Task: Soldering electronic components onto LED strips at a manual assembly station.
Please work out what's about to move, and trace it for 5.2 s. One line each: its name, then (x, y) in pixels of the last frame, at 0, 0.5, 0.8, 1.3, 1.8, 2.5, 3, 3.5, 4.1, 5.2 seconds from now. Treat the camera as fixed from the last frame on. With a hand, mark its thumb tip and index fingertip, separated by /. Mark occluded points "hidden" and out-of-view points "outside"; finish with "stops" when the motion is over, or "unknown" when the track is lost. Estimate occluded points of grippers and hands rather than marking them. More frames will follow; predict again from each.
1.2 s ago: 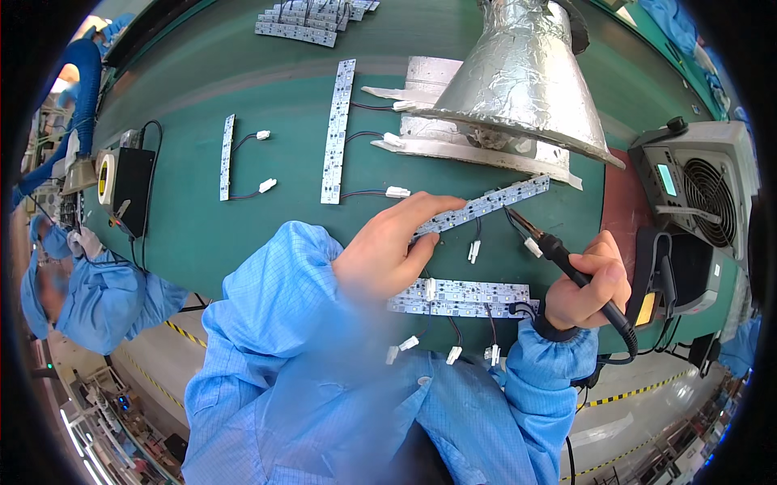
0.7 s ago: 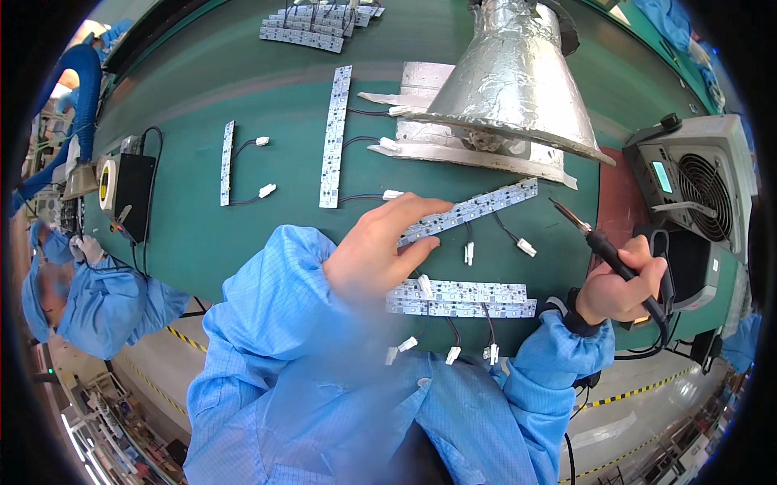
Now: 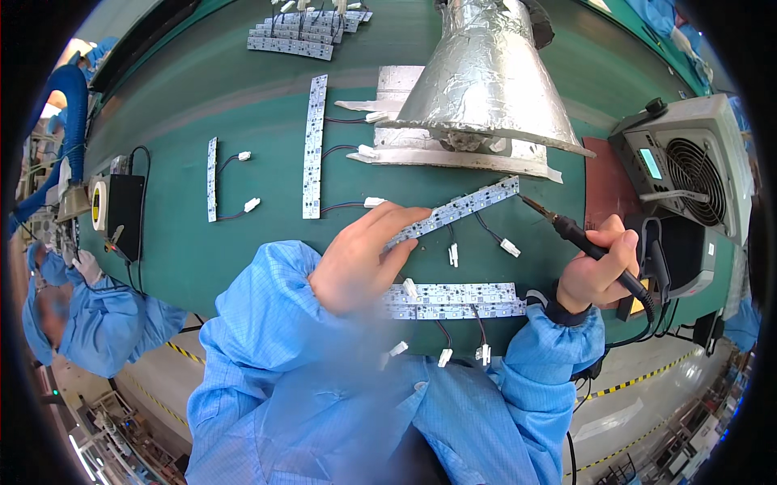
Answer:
black soldering iron: (575, 235) (574, 233) (575, 233) (574, 233) (587, 233) (596, 233) (585, 224) (606, 253) (592, 235) (589, 223)
white LED strip with wires: (452, 211) (453, 212) (454, 211) (455, 211) (451, 211) (286, 149) hidden hidden hidden hidden
bunch of wired LED strips: (303, 33) (303, 33) (303, 33) (303, 33) (303, 33) (303, 33) (303, 33) outside hidden outside
left hand: (409, 244)/(426, 213) (409, 244)/(426, 213) (410, 244)/(428, 213) (411, 244)/(427, 212) (408, 244)/(423, 211) (290, 188)/(275, 165) (362, 30)/(339, 32) (437, 13)/(430, 12) (389, 0)/(384, 4) outside
right hand: (630, 229)/(593, 241) (630, 229)/(591, 238) (629, 228)/(592, 238) (630, 227)/(593, 237) (638, 227)/(604, 239) (645, 236)/(616, 249) (644, 230)/(614, 244) (652, 257)/(620, 263) (643, 232)/(608, 240) (639, 223)/(605, 228)

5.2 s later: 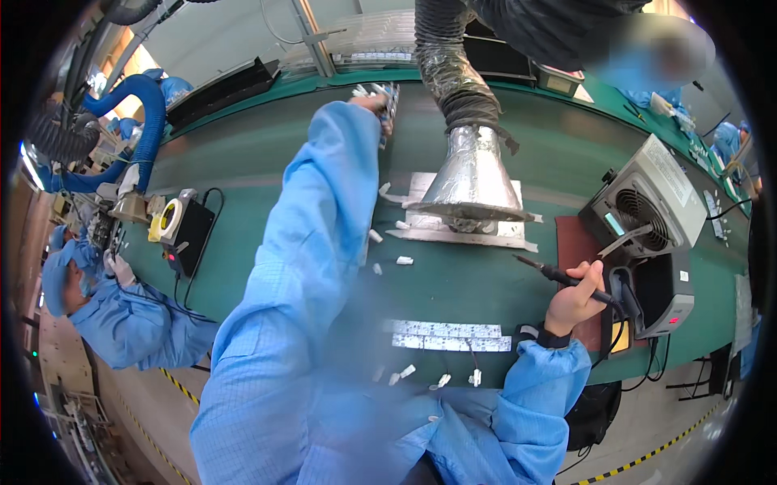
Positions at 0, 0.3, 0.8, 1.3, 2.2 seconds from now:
black soldering iron: (561, 276) (567, 276) (571, 277) (571, 278) (586, 280)
bunch of wired LED strips: (386, 109) (343, 135) (433, 294) (455, 304) (443, 299)
left hand: (407, 102)/(411, 112) (314, 114)/(335, 118) (393, 301)/(411, 275) (414, 331)/(448, 288) (427, 304)/(428, 286)
right hand: (601, 268)/(575, 280) (607, 265)/(581, 273) (610, 268)/(584, 275) (608, 268)/(584, 274) (637, 276)/(608, 292)

